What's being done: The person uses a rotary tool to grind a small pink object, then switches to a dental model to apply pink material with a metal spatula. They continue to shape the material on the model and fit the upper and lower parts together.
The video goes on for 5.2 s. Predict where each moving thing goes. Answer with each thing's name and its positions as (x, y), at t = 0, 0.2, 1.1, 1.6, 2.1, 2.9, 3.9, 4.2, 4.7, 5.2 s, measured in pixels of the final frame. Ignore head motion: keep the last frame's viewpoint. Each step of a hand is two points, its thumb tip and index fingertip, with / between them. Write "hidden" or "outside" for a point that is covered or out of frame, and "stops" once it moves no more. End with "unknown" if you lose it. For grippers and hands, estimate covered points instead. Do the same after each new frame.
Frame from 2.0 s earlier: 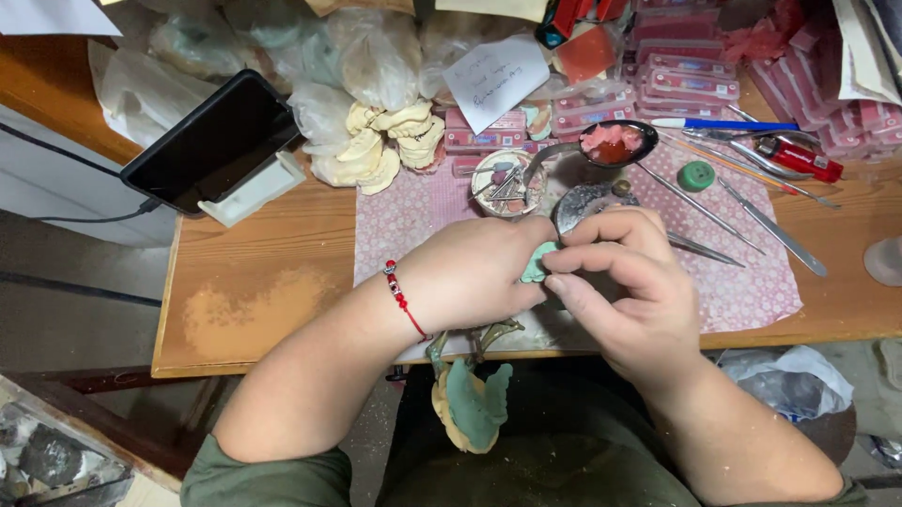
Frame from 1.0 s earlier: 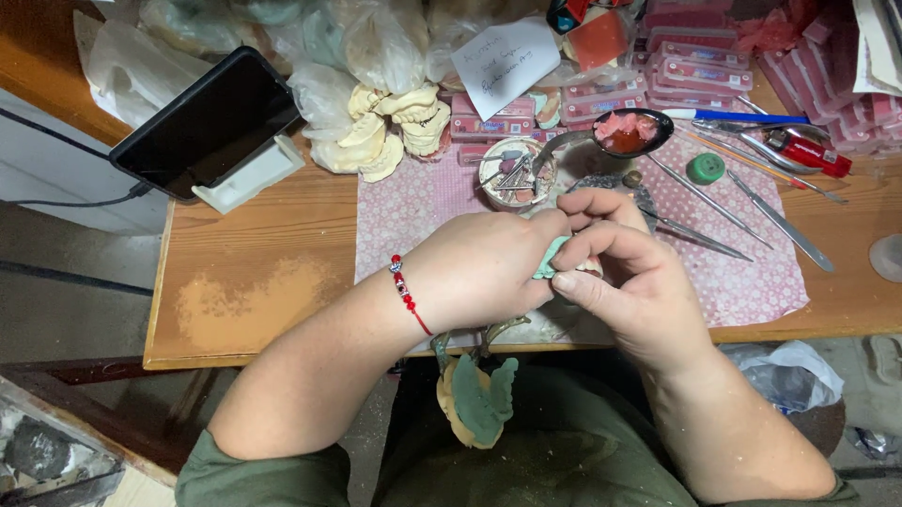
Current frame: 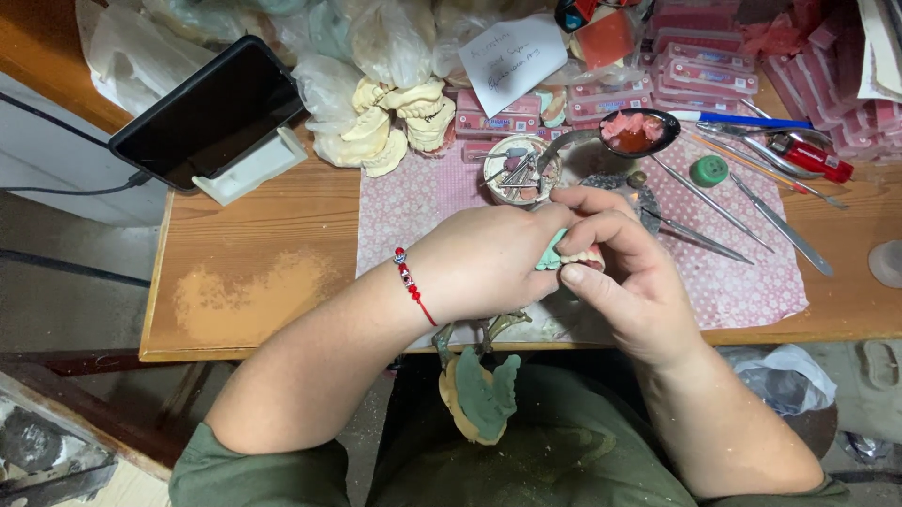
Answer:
dental articulator with green casts and pink denture: (505, 325) (504, 325) (502, 327) (506, 300) (533, 299) (548, 324) (537, 313) (537, 315) (538, 310) (539, 305)
left hand: (559, 275)/(558, 241) (552, 273)/(568, 230) (554, 274)/(553, 239) (547, 229)/(537, 193) (536, 294)/(541, 208) (525, 272)/(578, 256) (512, 396)/(533, 254) (492, 331)/(532, 258) (502, 309)/(533, 257) (503, 298)/(534, 249)
right hand: (568, 272)/(567, 253) (567, 267)/(564, 255) (565, 266)/(561, 259) (587, 320)/(617, 235) (532, 391)/(601, 222) (528, 385)/(559, 242) (520, 357)/(560, 248) (519, 359)/(556, 249) (523, 358)/(561, 240) (526, 352)/(577, 223)

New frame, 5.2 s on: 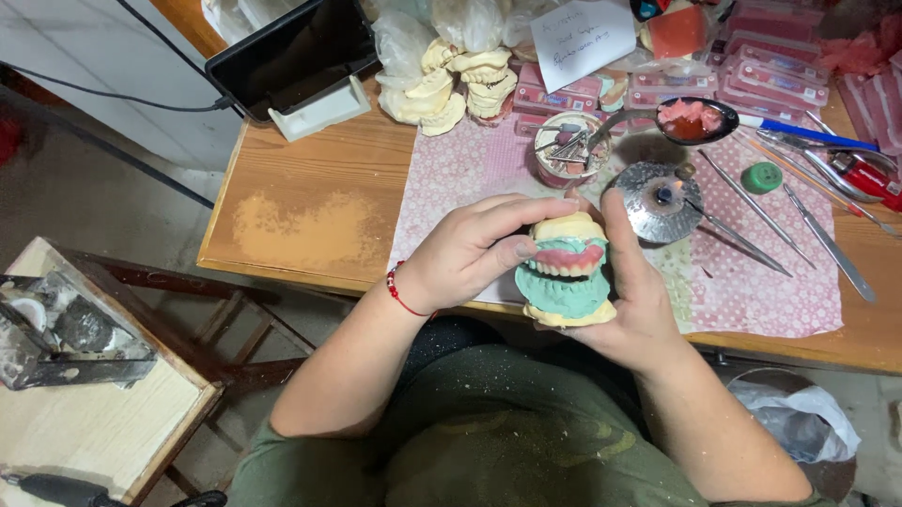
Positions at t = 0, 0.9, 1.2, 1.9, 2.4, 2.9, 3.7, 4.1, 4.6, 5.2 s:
dental articulator with green casts and pink denture: (565, 272) (543, 258) (536, 255) stops
left hand: (534, 245)/(571, 207) (516, 199)/(553, 174) (506, 195)/(545, 171) (511, 226)/(507, 225) (507, 224)/(504, 216) (505, 221)/(500, 206) (434, 242)/(423, 222) (348, 326)/(367, 330) (384, 360)/(387, 329) (399, 374)/(381, 321)
right hand: (544, 318)/(616, 198) (595, 268)/(619, 178) (564, 233)/(567, 176) (566, 231)/(571, 179) (562, 231)/(567, 179) (562, 230)/(571, 174) (625, 237)/(650, 192) (676, 278)/(675, 259) (662, 312)/(641, 294) (675, 388)/(688, 341)

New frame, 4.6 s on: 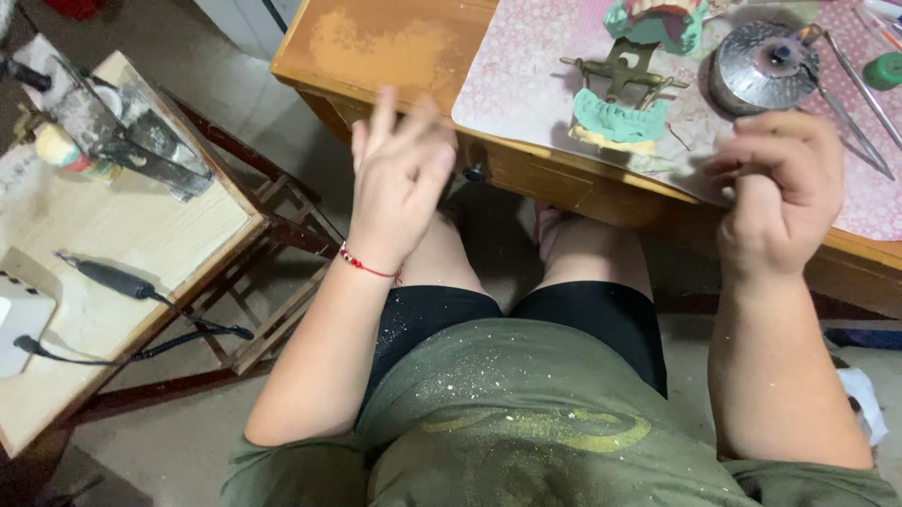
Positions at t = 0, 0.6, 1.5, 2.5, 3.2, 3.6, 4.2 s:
left hand: (451, 158)/(454, 143) (456, 193)/(446, 143) (437, 181)/(427, 97) (420, 174)/(428, 99) (418, 174)/(427, 99) (426, 172)/(425, 98) (579, 332)/(583, 183)
right hand: (751, 171)/(735, 144) (753, 234)/(775, 199) (866, 171)/(867, 150) (867, 179)/(862, 160) (862, 182)/(859, 165) (864, 184)/(856, 167) (755, 307)/(722, 183)

